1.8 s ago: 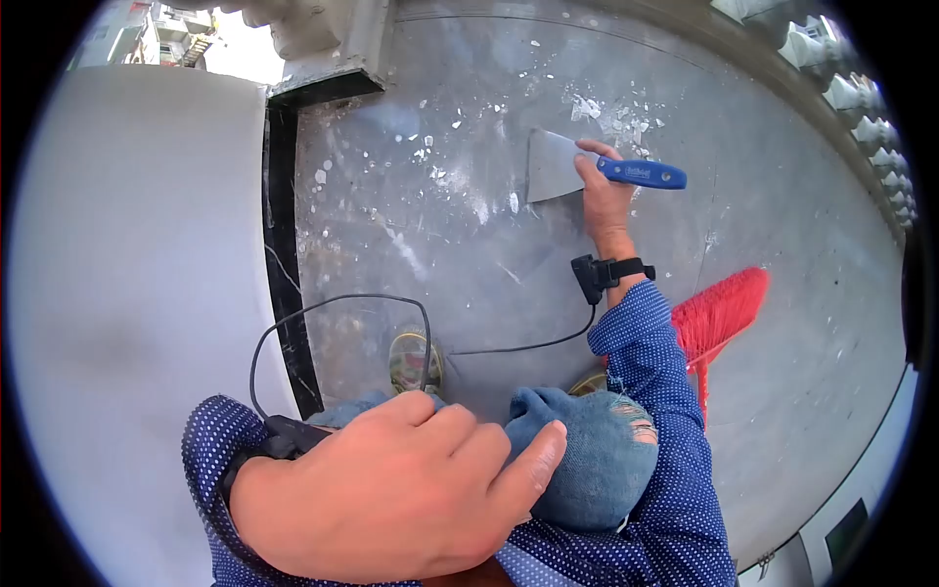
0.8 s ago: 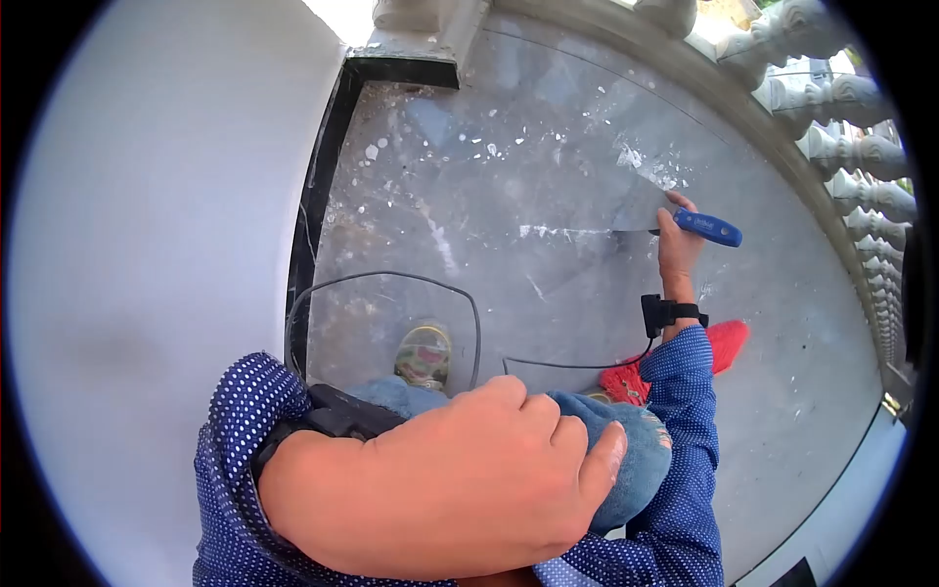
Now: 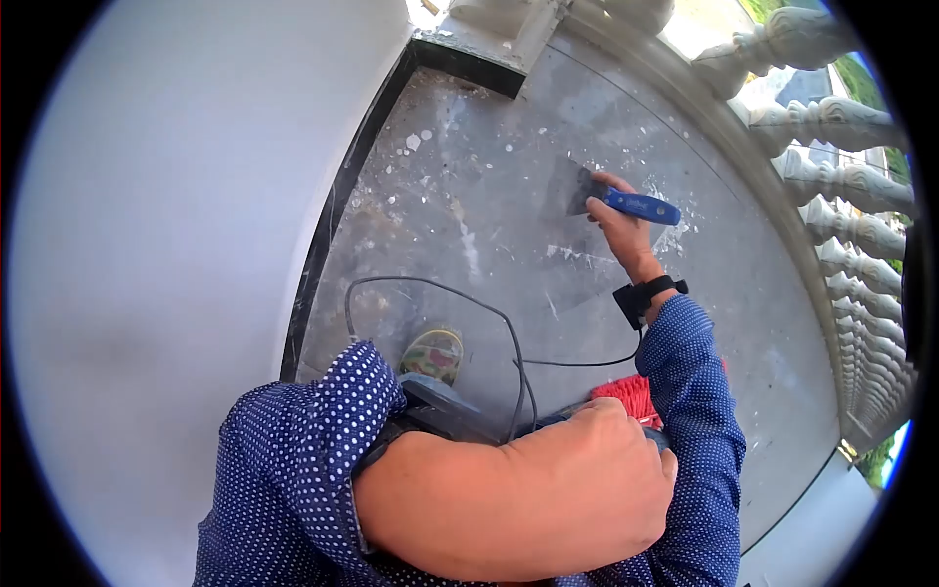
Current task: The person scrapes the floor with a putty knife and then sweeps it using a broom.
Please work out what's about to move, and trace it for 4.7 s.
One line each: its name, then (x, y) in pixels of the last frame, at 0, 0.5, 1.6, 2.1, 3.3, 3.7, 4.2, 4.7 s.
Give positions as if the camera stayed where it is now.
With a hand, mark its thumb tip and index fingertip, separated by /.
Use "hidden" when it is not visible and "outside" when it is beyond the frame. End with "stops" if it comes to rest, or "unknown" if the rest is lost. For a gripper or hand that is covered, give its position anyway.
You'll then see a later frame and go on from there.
putty knife with blue handle: (610, 197) (580, 236) (423, 219) (416, 193) (438, 201) (414, 236) (382, 204) (350, 273)
left hand: (592, 502)/(618, 464) (603, 351)/(610, 280) (420, 258)/(402, 220) (412, 234)/(395, 200) (433, 234)/(417, 201) (407, 275)/(395, 236) (377, 244)/(363, 212) (347, 307)/(334, 275)
right hand: (592, 204)/(592, 180) (583, 251)/(578, 215) (497, 230)/(487, 201) (573, 269)/(593, 248) stops

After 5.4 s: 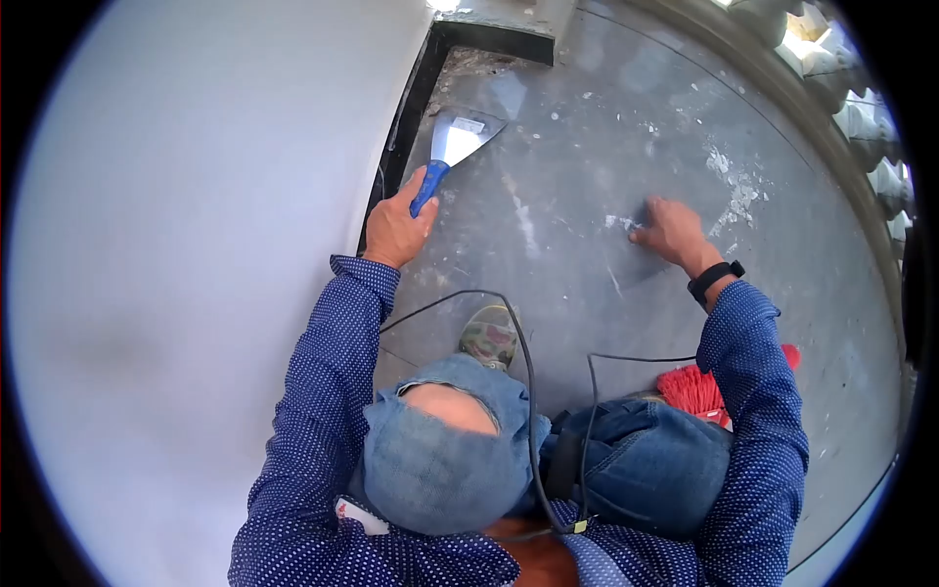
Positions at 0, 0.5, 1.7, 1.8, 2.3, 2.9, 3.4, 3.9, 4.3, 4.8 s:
putty knife with blue handle: (439, 166) (383, 344) (411, 270) (424, 238) (437, 237) (478, 198) (494, 172) (460, 77) (462, 133) (490, 118)
left hand: (429, 206)/(419, 175) (378, 376)/(368, 345) (402, 305)/(397, 270) (413, 275)/(407, 242) (424, 273)/(418, 239) (471, 237)/(460, 200) (481, 209)/(473, 174) (451, 97)/(446, 79) (447, 151)/(443, 129) (479, 140)/(472, 116)

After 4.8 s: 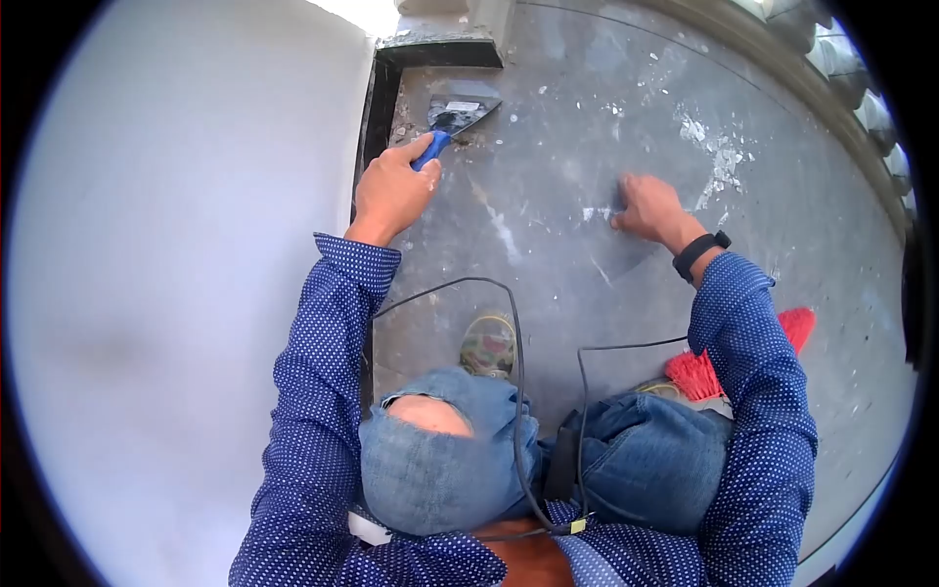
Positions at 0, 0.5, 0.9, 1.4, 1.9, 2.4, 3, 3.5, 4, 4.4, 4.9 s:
putty knife with blue handle: (440, 136) (437, 135) (428, 113) (413, 167) (400, 173) (409, 188) (420, 183) (372, 160) (433, 148) (634, 146) (415, 210)
left hand: (432, 161)/(425, 137) (428, 153)/(422, 131) (426, 134)/(420, 113) (409, 194)/(401, 172) (397, 200)/(387, 181) (408, 215)/(400, 198) (415, 276)/(415, 237) (487, 320)/(489, 310) (489, 322)/(493, 306) stops
right hand: (620, 221)/(629, 198) (618, 218)/(630, 199) (619, 221)/(630, 196) (619, 220)/(629, 197) (620, 218)/(630, 197) (616, 219)/(628, 197) (411, 203)/(413, 174) (363, 171)/(369, 155) (430, 162)/(434, 149) (626, 160)/(628, 149) (410, 230)/(414, 212)

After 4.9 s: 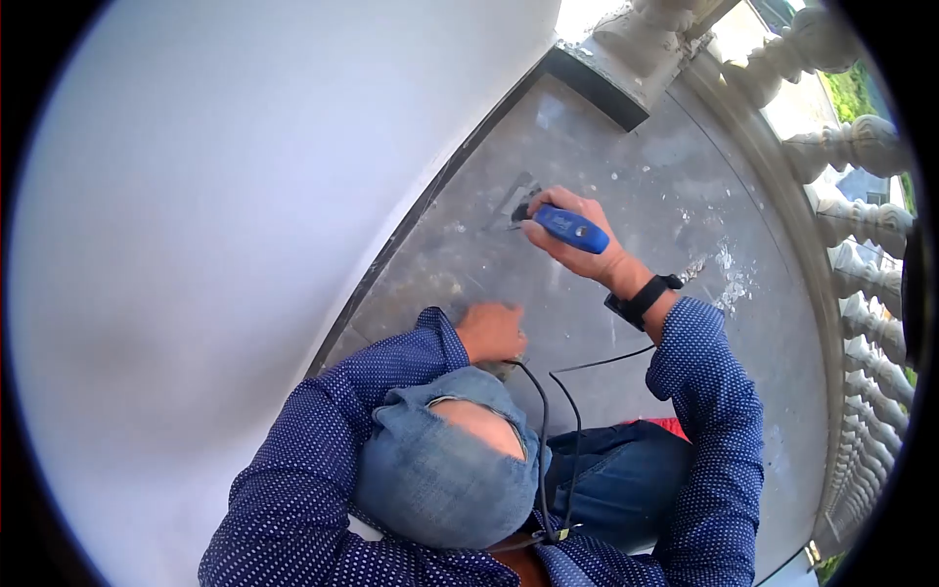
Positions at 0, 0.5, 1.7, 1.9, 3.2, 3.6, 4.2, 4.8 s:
putty knife with blue handle: (543, 214) (515, 229) (650, 337) (719, 374) (679, 379) (727, 388) (690, 370) (684, 253)
left hand: (519, 335)/(509, 322) (519, 334)/(510, 320) (520, 331)/(511, 318) (522, 331)/(512, 319) (524, 390)/(509, 387) (561, 408)/(535, 407) (695, 404)/(688, 364) (662, 260)/(660, 247)
right hand: (529, 228)/(539, 214) (505, 245)/(508, 229) (639, 350)/(645, 330) (709, 380)/(718, 363) (667, 388)/(672, 375) (717, 390)/(725, 381) (680, 368)/(695, 352) (720, 323)/(729, 296)

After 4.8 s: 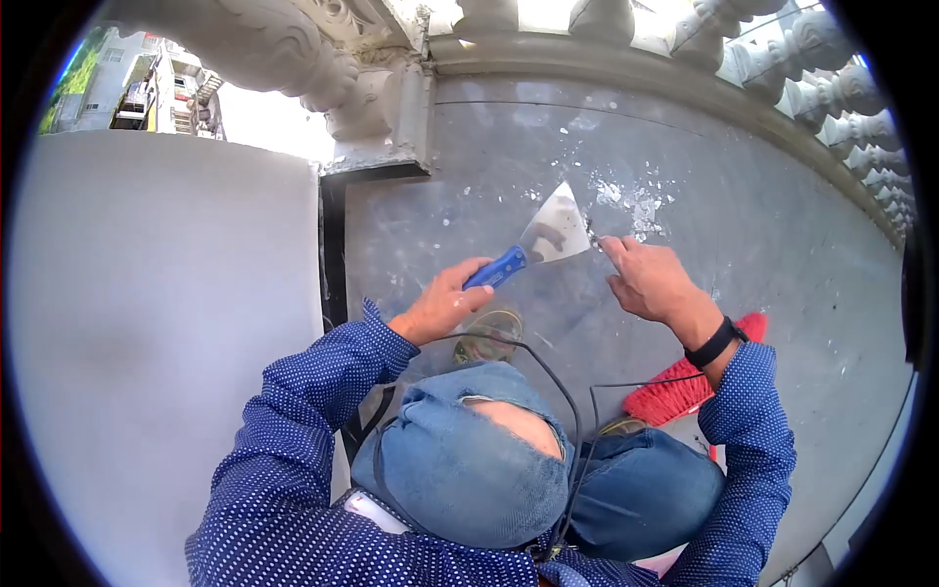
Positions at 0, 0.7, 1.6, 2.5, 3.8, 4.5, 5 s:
putty knife with blue handle: (518, 257) (436, 227) (381, 257) (337, 227) (356, 240) (367, 256) (463, 243)
left hand: (489, 288)/(495, 267) (415, 243)/(421, 251) (359, 287)/(369, 265) (323, 260)/(332, 241) (331, 272)/(341, 255) (346, 273)/(356, 262) (468, 251)/(474, 260)
right hand: (615, 280)/(609, 245) (571, 309)/(568, 287) (569, 270)/(567, 258) (563, 267)/(562, 254) (581, 254)/(579, 244) (591, 251)/(591, 243) (483, 260)/(466, 225)

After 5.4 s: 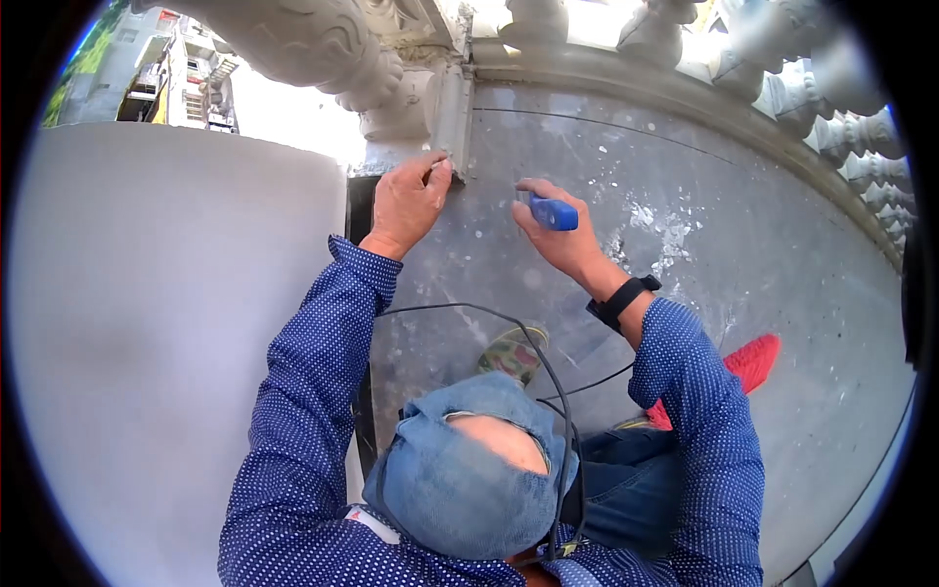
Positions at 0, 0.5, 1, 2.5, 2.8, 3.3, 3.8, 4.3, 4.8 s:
putty knife with blue handle: (538, 208) (518, 163) (521, 108) (599, 131) (588, 148) (635, 141) (636, 140) (725, 156) (538, 151)
left hand: (446, 166)/(444, 161) (455, 157)/(459, 144) (467, 157)/(474, 144) stops
right hand: (517, 211)/(523, 191) (498, 154)/(499, 148) (504, 109)/(505, 101) (607, 133)/(608, 118) (592, 140)/(596, 135) (640, 137)/(643, 131) (643, 137)/(645, 128) (728, 162)/(731, 150) (527, 152)/(528, 141)

